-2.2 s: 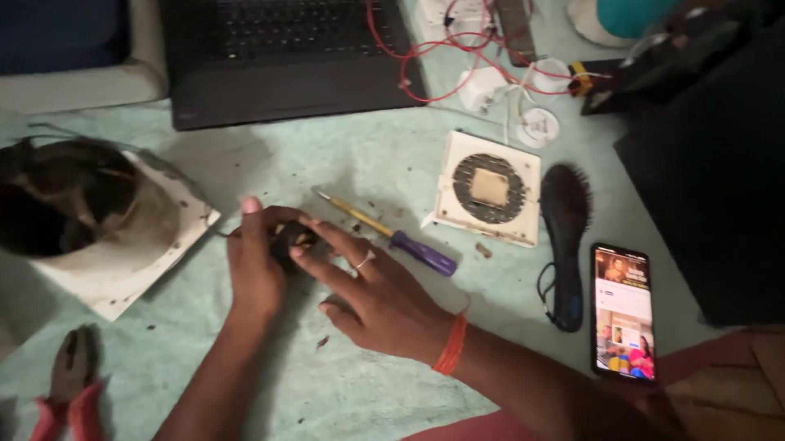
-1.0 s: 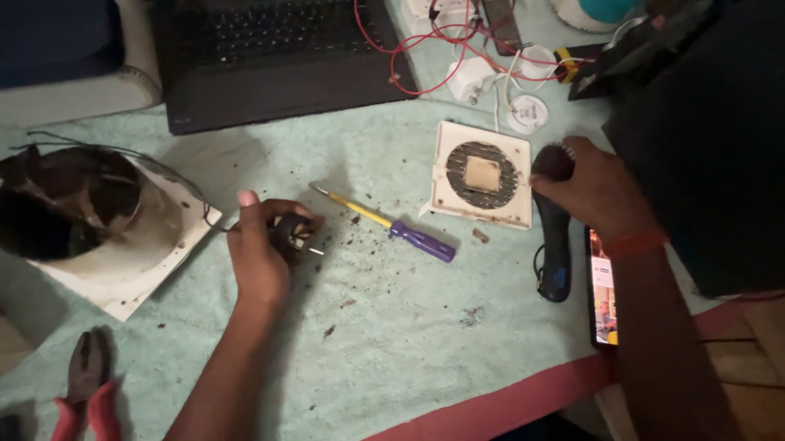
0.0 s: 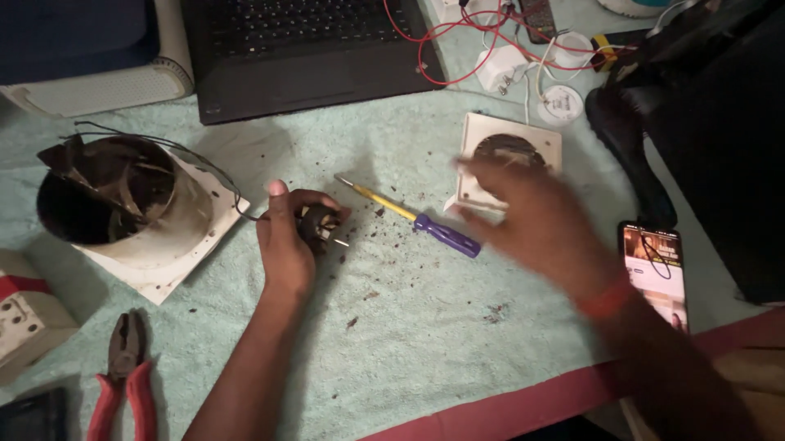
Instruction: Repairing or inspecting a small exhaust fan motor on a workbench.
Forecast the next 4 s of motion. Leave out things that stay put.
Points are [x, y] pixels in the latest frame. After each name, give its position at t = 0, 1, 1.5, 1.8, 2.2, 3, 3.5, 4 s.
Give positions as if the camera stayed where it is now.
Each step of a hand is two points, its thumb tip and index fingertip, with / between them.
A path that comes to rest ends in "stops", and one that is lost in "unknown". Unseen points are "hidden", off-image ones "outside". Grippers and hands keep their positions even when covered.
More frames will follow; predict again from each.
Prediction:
small fan motor with black wires: [318, 227] [303, 223] stops
yellow screwdriver with purple handle: [415, 218] [406, 223] [402, 223] [400, 232] [393, 238] stops
left hand: [271, 183]/[331, 206] [245, 185]/[320, 202] [228, 190]/[313, 206] [230, 188]/[310, 202] [231, 191]/[307, 203] [228, 186]/[308, 199] stops
right hand: [452, 214]/[453, 160] [411, 237]/[392, 211] [408, 230]/[401, 207] [408, 241]/[393, 221] [395, 253]/[385, 232] [387, 256]/[377, 230] stops

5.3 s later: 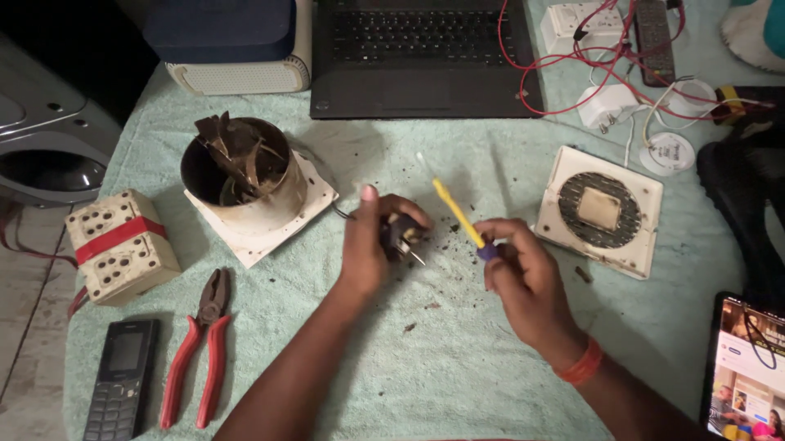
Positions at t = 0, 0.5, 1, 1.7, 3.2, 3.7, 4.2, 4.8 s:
small fan motor with black wires: [400, 238] [441, 256] [489, 240] [483, 246] [395, 209] [391, 201] stops
yellow screwdriver with purple handle: [481, 244] [465, 255] [510, 220] [511, 225] [504, 270] stops
left hand: [354, 189]/[417, 224] [387, 205]/[467, 195] [348, 194]/[474, 189] [465, 271]/[470, 217] [358, 178]/[408, 177] [360, 178]/[393, 184] [358, 182]/[393, 188] [357, 179]/[399, 183]
right hand: [490, 258]/[477, 231] [426, 293]/[466, 240] [504, 249]/[492, 223] [481, 270]/[497, 220] unknown

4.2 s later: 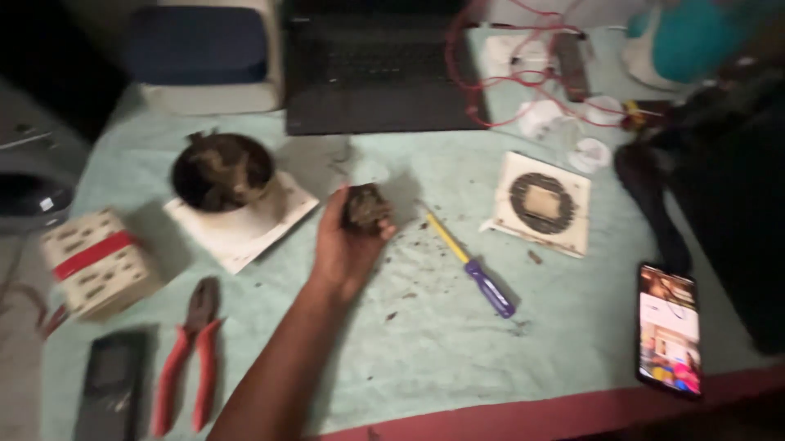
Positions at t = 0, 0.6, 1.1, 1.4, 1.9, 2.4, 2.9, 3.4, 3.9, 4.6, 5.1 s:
small fan motor with black wires: [365, 208] [366, 207] [375, 208] [376, 207] [365, 213] [386, 207] [390, 231] [392, 232] [393, 233] [393, 230] [398, 233]
black screwdriver: hidden hidden [534, 261] [521, 281] [499, 267] [466, 237] [455, 249] stops
left hand: [338, 187]/[370, 193] [337, 185]/[374, 187] [351, 184]/[387, 190] [354, 182]/[389, 189] [338, 182]/[379, 199] [353, 183]/[391, 189] [354, 188]/[405, 214] [363, 189]/[407, 215] [364, 188]/[410, 215] [366, 195]/[408, 219] [380, 199]/[405, 222]
right hand: [704, 285]/[680, 271] [755, 404]/[710, 383] [554, 251]/[522, 270] [538, 286]/[500, 303] [479, 272]/[473, 274] [471, 249]/[455, 223] [443, 252]/[438, 232] [444, 253]/[440, 237] [444, 258]/[440, 239] [451, 263]/[433, 242] [445, 263]/[426, 237]

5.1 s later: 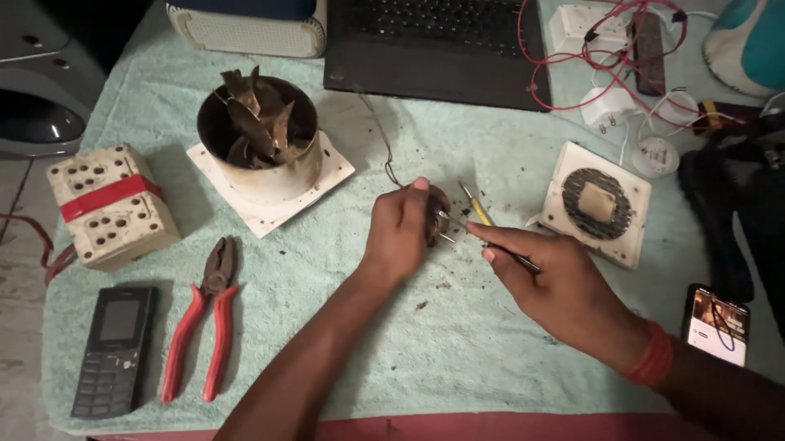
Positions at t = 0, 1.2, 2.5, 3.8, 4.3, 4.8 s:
small fan motor with black wires: [435, 219] [443, 223] [411, 206] [412, 206] [413, 202] [438, 194]
black screwdriver: [498, 245] [502, 244] [478, 273] [464, 269] [487, 263] [468, 191]
left hand: [421, 179]/[444, 207] [432, 189]/[447, 218] [381, 162]/[427, 191] [381, 159]/[428, 187] [377, 156]/[431, 186] [413, 178]/[442, 153]
right hand: [489, 260]/[469, 228] [489, 254]/[470, 230] [470, 283]/[460, 254] [462, 281]/[451, 251] [482, 267]/[479, 235] [451, 197]/[442, 186]

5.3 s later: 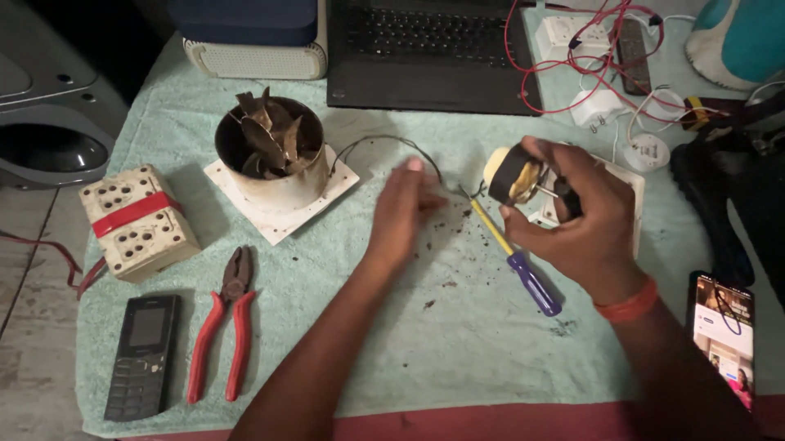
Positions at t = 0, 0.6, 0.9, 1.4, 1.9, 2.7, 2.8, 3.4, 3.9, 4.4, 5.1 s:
small fan motor with black wires: [514, 175] [446, 220] [451, 231] [450, 232] [458, 237] [468, 237] [471, 237] [472, 234] [518, 235] [557, 216] [488, 242]
black screwdriver: [565, 196] [529, 219] [521, 268] [513, 272] [523, 277] [537, 277] [539, 276] [576, 251] [591, 265] stops
left hand: [423, 165]/[437, 169] [415, 174]/[461, 206] [433, 190]/[467, 215] [436, 198]/[466, 216] [450, 202]/[467, 218] [459, 209]/[465, 226] [460, 208]/[473, 218] [426, 193]/[481, 156] [482, 198]/[481, 193] [477, 201]/[480, 207] [471, 194]/[485, 181]
right hand: [506, 205]/[527, 141] [488, 247]/[504, 191] [507, 274]/[502, 241] [507, 280]/[493, 248] [511, 288]/[492, 251] [546, 278]/[504, 251] [546, 274]/[506, 247] [528, 265]/[545, 214] [507, 259]/[530, 199] [561, 255]/[569, 186] [500, 262]/[493, 230]

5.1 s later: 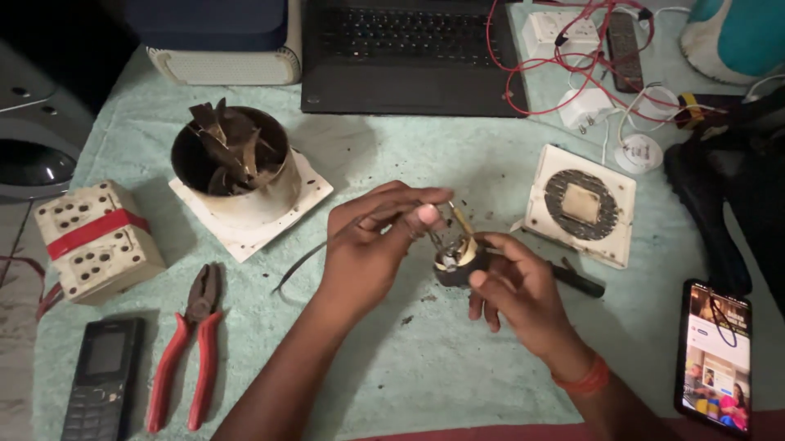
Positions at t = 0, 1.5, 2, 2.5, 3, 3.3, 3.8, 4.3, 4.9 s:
small fan motor with black wires: [457, 261] [412, 267] [412, 267] [412, 267] [412, 267] [412, 267] [429, 283] [455, 383] outside
left hand: [434, 214]/[449, 198] [394, 196]/[392, 183] [438, 234]/[437, 222] [442, 245]/[443, 233] [443, 231]/[418, 189] [374, 246]/[318, 134] outside/[328, 378] [403, 428]/[391, 392] outside
right hand: [475, 277]/[469, 241] [486, 194]/[486, 163] [482, 228]/[474, 218] [470, 249]/[467, 235] [501, 234]/[494, 232] [560, 248]/[555, 239] [438, 329]/[415, 265] [466, 435]/[442, 349] outside/[476, 411]

